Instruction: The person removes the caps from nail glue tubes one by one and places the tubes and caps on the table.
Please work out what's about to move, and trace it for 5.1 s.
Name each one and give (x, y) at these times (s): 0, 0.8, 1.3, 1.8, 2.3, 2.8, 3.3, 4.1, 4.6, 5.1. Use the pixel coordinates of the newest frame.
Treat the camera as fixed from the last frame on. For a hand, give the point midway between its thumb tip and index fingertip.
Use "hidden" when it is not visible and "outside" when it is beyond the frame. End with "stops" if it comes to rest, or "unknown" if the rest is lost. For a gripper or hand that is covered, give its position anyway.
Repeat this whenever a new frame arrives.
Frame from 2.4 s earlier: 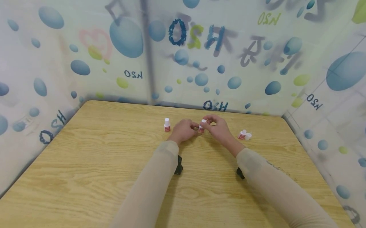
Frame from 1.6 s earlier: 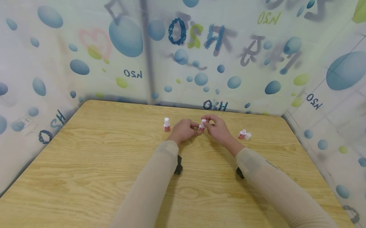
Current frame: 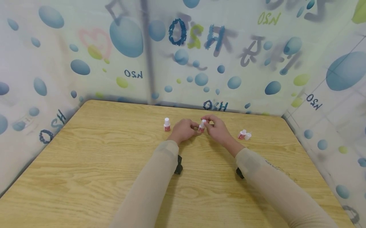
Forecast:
white glue cap with brush: (204, 122) (203, 122) (204, 121) (204, 121) (207, 118) (209, 117) (209, 117) (212, 116) (212, 118) (213, 119)
right hand: (200, 120) (200, 120) (200, 121) (201, 119) (204, 117) (208, 115) (207, 114) (212, 114) (209, 118) (207, 119)

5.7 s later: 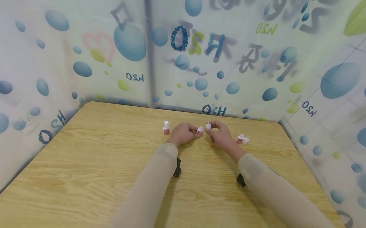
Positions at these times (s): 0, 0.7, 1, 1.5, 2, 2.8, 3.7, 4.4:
white glue cap with brush: (208, 127) (207, 130) (206, 131) (205, 132) (205, 132) (205, 133) (205, 133) (203, 135)
right hand: (203, 126) (201, 132) (201, 132) (200, 133) (200, 134) (200, 134) (200, 135) (198, 137)

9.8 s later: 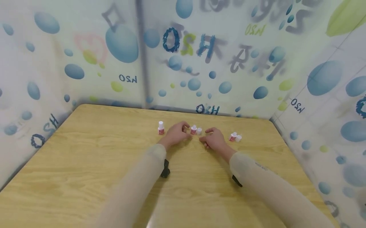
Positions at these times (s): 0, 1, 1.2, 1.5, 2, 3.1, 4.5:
left hand: (188, 132) (153, 137) (157, 134) (159, 132) stops
right hand: (199, 135) (169, 131) (162, 124) (157, 123) stops

